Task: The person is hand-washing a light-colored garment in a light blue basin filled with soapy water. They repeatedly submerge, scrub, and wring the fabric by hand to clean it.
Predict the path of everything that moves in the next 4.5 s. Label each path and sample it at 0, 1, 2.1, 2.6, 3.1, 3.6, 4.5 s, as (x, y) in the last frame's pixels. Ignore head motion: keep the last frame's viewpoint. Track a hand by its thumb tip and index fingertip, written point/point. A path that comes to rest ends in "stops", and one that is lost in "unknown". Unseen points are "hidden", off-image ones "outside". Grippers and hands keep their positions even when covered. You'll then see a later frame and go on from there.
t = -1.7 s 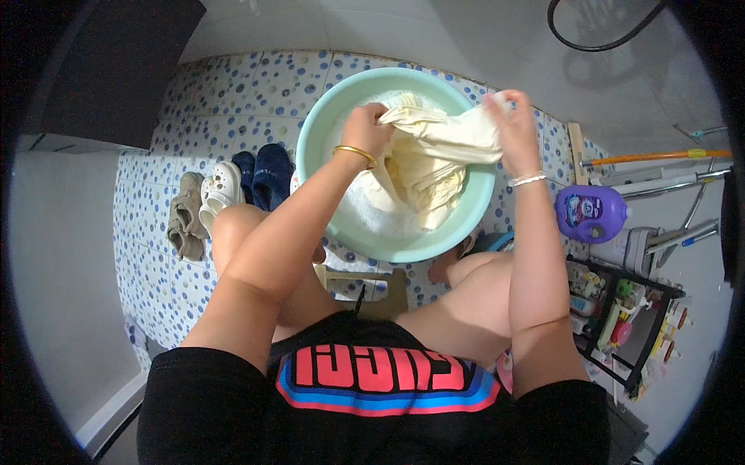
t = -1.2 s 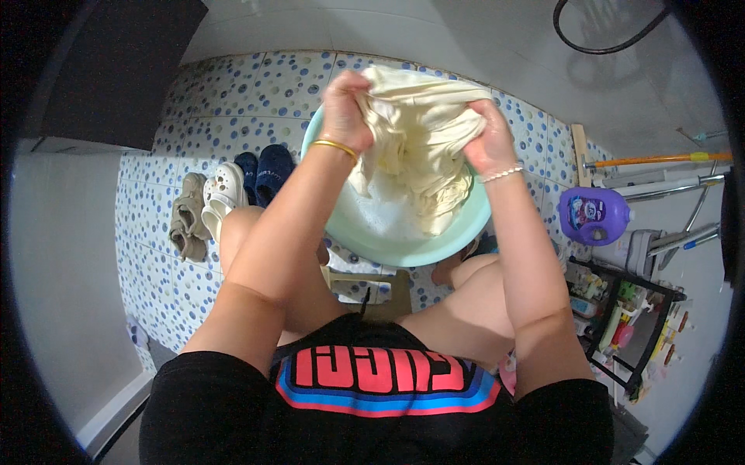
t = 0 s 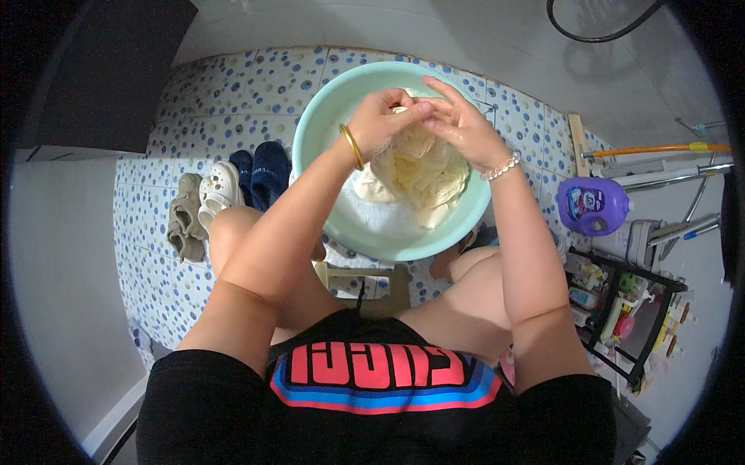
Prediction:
pale yellow garment: (417, 163) (438, 141) (438, 144) (442, 141) (416, 164) (411, 172) (399, 139)
left hand: (423, 106)/(418, 113) (370, 108)/(384, 93) (377, 105)/(392, 107) (385, 98)/(401, 107) (390, 132)/(375, 129) (354, 207)/(341, 188) outside
right hand: (419, 122)/(418, 103) (507, 91)/(501, 79) (374, 118)/(386, 118) (385, 116)/(395, 127) (432, 116)/(441, 134) (455, 167)/(458, 155) (453, 160)/(464, 157)

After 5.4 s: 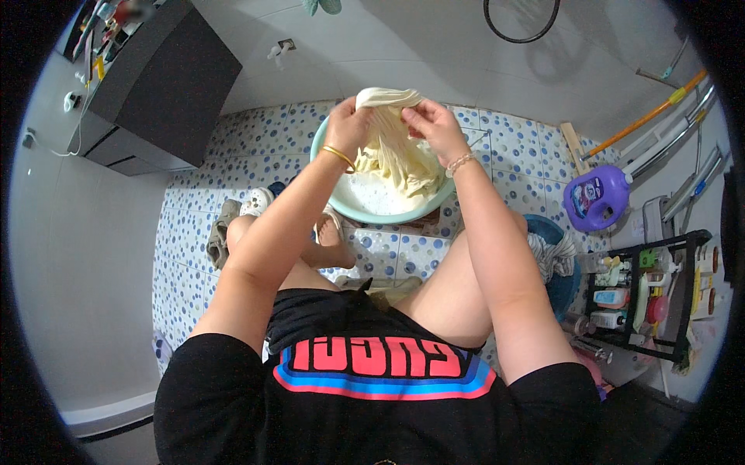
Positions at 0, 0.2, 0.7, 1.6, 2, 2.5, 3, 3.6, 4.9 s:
pale yellow garment: (393, 142) (380, 130) (393, 165) (390, 159) (395, 149) (394, 142) (386, 137) (387, 138) (400, 138)
left hand: (371, 103)/(376, 101) (358, 61)/(370, 61) (394, 120)/(380, 114) (360, 114)/(367, 123) (410, 142)/(400, 130) (354, 148)/(352, 137) (341, 132)/(336, 128) (369, 109)/(371, 102) (386, 131)/(372, 119)
right hand: (402, 113)/(402, 114) (390, 153)/(398, 143) (418, 114)/(410, 127) (416, 115)/(418, 117) (420, 112)/(396, 101) (437, 111)/(419, 103) (445, 96)/(435, 75) (413, 116)/(411, 111) (453, 84)/(441, 84)

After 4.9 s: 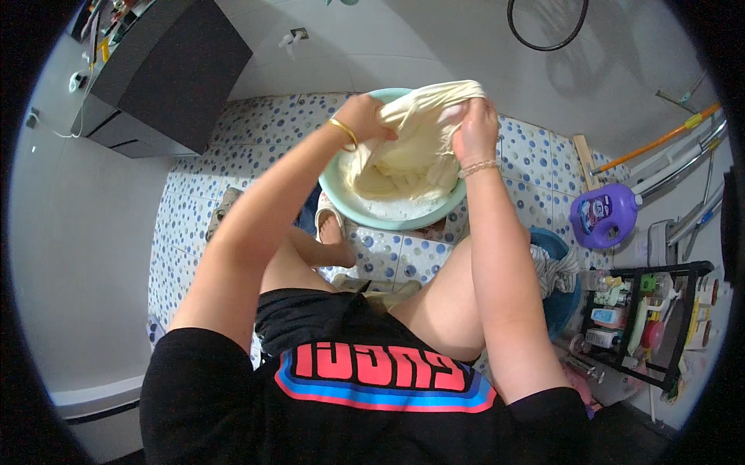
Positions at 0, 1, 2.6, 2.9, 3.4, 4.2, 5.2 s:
pale yellow garment: (410, 142) (384, 113) (394, 146) (408, 132) (405, 130) (408, 170) (400, 154)
left hand: (395, 133)/(381, 118) (332, 21)/(340, 25) (370, 60)/(383, 80) (387, 48)/(400, 65) (377, 85)/(386, 90) (408, 143)/(411, 127) (367, 124)/(380, 124)
right hand: (471, 89)/(458, 88) (448, 109)/(451, 110) (419, 103)/(404, 109) (433, 97)/(422, 98) (463, 88)/(451, 93) (420, 138)/(428, 143) (445, 108)/(441, 105)

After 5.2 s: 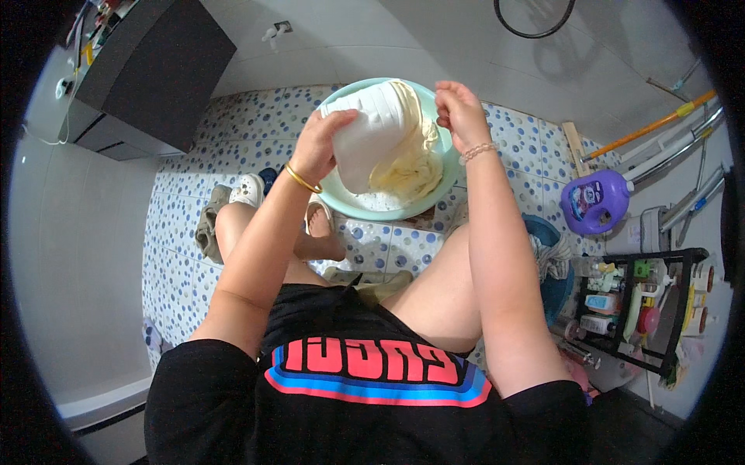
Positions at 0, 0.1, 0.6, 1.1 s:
left hand: (353, 113)/(367, 113) (345, 101)/(360, 105) (340, 109)/(356, 111) (373, 142)/(384, 130)
right hand: (433, 96)/(429, 94) (419, 96)/(414, 90) (440, 77)/(434, 79) (410, 114)/(412, 117)

